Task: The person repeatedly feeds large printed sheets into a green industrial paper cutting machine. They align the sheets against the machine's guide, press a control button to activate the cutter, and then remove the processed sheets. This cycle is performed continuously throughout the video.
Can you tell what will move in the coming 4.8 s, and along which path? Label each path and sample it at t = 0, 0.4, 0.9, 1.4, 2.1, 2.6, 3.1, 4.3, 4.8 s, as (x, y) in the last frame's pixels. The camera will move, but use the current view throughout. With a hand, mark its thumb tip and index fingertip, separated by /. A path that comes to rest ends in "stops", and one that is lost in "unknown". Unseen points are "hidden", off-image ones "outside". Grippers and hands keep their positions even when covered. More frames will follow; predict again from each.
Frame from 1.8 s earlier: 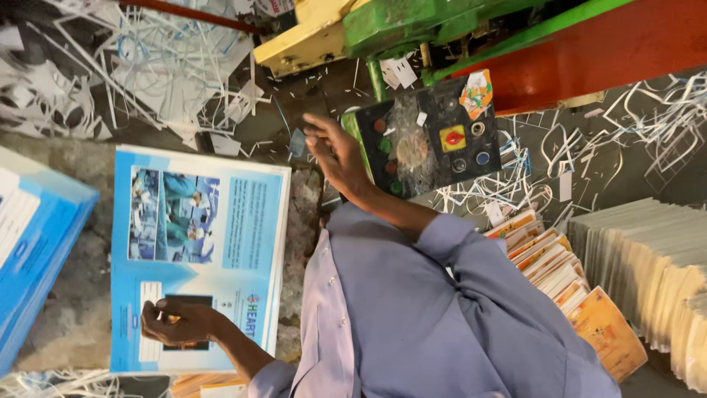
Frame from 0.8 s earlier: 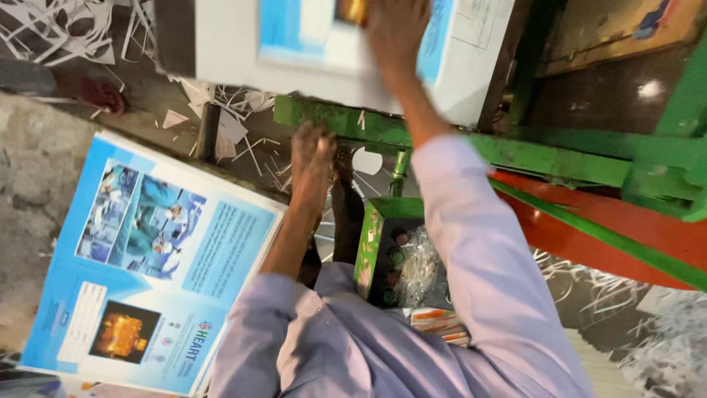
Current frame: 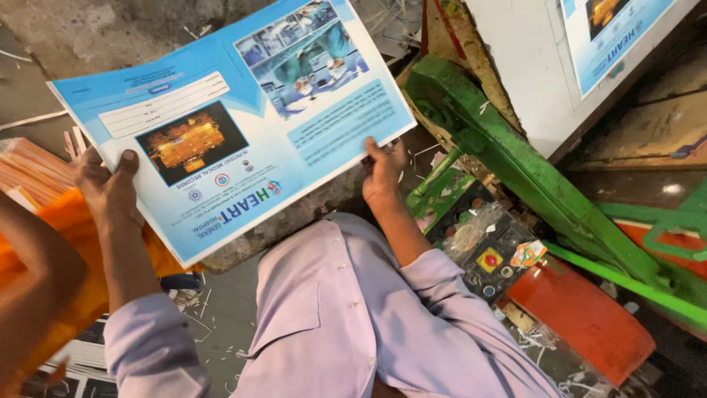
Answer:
blue printed hospital folder sheet: (237, 130) (224, 124) (245, 112) (254, 109) (248, 117) (248, 117) (248, 117) hidden hidden
blue printed hospital folder sheet: (613, 31) (613, 31) (613, 31) hidden hidden hidden (549, 25) (245, 113) (250, 111)
left hand: (133, 143)/(117, 129) (109, 154)/(114, 139) (130, 144)/(111, 151) (194, 141)/(189, 126) (244, 130)/(236, 123) (357, 118)/(358, 110) (444, 109)/(432, 89) (138, 172)/(138, 163) (142, 159)/(130, 158)
right hand: (367, 143)/(380, 132) (361, 149)/(359, 151) (378, 138)/(399, 117) (373, 137)/(388, 123) (404, 144)/(422, 128) unknown

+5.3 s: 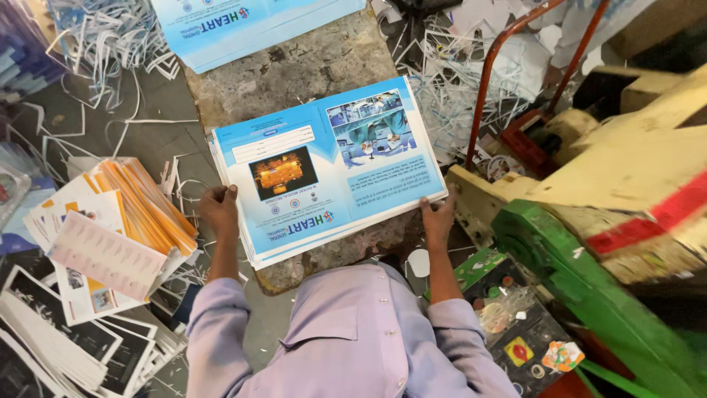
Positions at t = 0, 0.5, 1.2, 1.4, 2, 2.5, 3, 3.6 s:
blue printed hospital folder sheet: hidden hidden hidden hidden (510, 144) (328, 167) (322, 173) (334, 167)
left hand: (234, 180)/(226, 183) (288, 174)/(282, 174) (416, 183)/(416, 180) (444, 207)/(439, 203) (458, 167)/(451, 157) (256, 179)/(249, 169) (239, 189)/(235, 191) (241, 190)/(229, 196)
right hand: (421, 193)/(456, 180) (447, 221)/(472, 217) (672, 278)/(693, 276) unknown

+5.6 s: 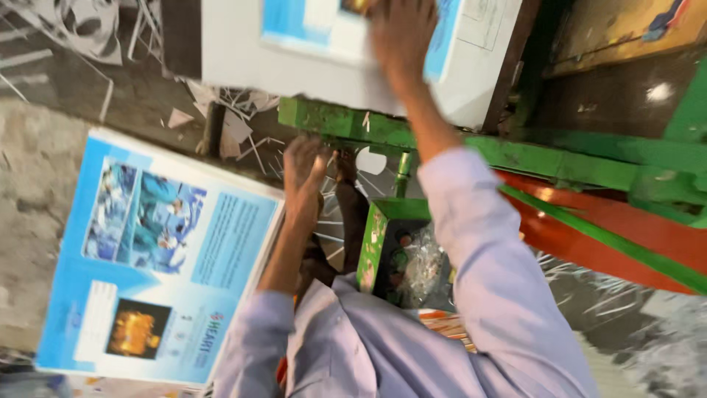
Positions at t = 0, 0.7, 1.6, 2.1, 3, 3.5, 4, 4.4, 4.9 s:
blue printed hospital folder sheet: hidden (128, 315) (152, 283) (164, 253) (145, 269) (145, 269) (145, 269) (145, 269) hidden
blue printed hospital folder sheet: hidden outside outside hidden hidden hidden hidden (245, 155) (144, 298)
left hand: (318, 159)/(303, 139) (108, 368)/(95, 369) (116, 358)/(102, 354) (119, 355)/(93, 347) (142, 273)/(104, 268) (217, 227)/(195, 210) (304, 149)/(291, 131) (193, 248)/(188, 242) (118, 381)/(113, 380)

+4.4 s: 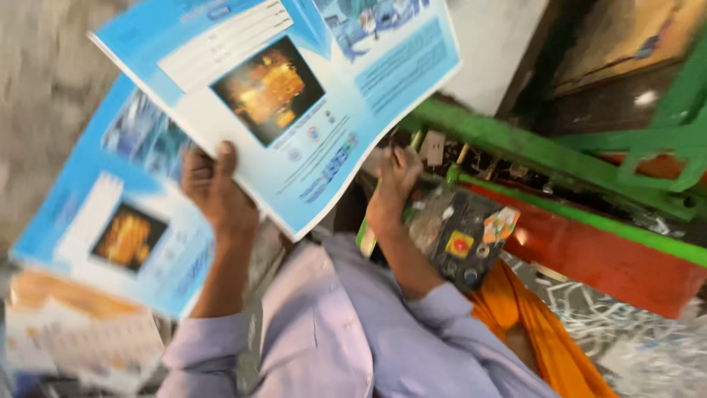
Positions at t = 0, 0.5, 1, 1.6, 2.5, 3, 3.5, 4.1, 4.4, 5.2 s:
blue printed hospital folder sheet: (293, 83) (153, 204) (155, 199) (177, 181) (166, 185) (166, 185) (166, 185) (166, 185) hidden hidden
blue printed hospital folder sheet: hidden (448, 7) (448, 7) hidden hidden hidden outside (227, 152) (162, 211) (156, 215)
left hand: (229, 148)/(225, 143) (99, 288)/(94, 286) (103, 278)/(91, 279) (102, 275)/(102, 273) (107, 193)/(72, 194) (292, 164)/(288, 154) (355, 95)/(344, 79) (162, 227)/(156, 224) (125, 283)/(128, 292) (83, 296)/(60, 295)
right hand: (384, 149)/(399, 141) (294, 153)/(331, 108) (280, 143)/(297, 107) (293, 150)/(313, 116) (473, 172)/(495, 161) unknown

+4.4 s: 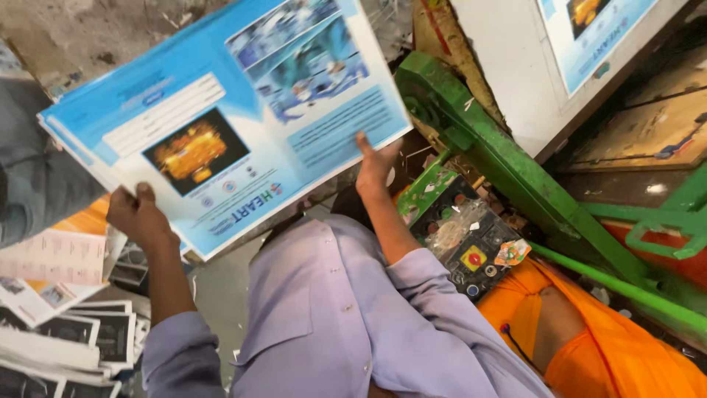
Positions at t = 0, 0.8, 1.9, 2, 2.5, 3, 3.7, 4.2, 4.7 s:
blue printed hospital folder sheet: (237, 122) (223, 124) (243, 112) (243, 112) (243, 112) (243, 112) hidden hidden hidden
blue printed hospital folder sheet: (597, 31) hidden hidden hidden hidden (507, 36) (222, 102) (208, 117) (230, 120)
left hand: (144, 180)/(143, 190) (90, 176)/(65, 165) (326, 151)/(330, 146) (337, 148)/(341, 144) (375, 146)/(378, 139) (435, 106)/(423, 93) (140, 171)/(132, 161) (123, 199)/(100, 195) (110, 195)/(94, 199)
right hand: (358, 132)/(389, 118) (353, 146)/(365, 127) (510, 202)/(529, 196) (567, 234)/(590, 234) unknown

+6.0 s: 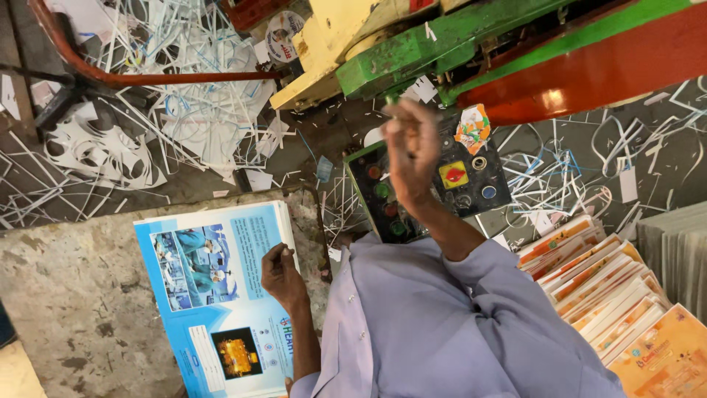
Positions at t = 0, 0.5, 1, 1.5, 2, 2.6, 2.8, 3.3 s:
blue printed hospital folder sheet: hidden hidden (229, 63) (221, 257) (225, 333) (227, 307) (221, 324) (224, 323)
left hand: (286, 251)/(283, 245) (289, 233)/(286, 228) (284, 140)/(272, 136) (237, 326)/(232, 325) (245, 383)/(239, 386) outside (219, 350)/(214, 349) (281, 257)/(277, 250)

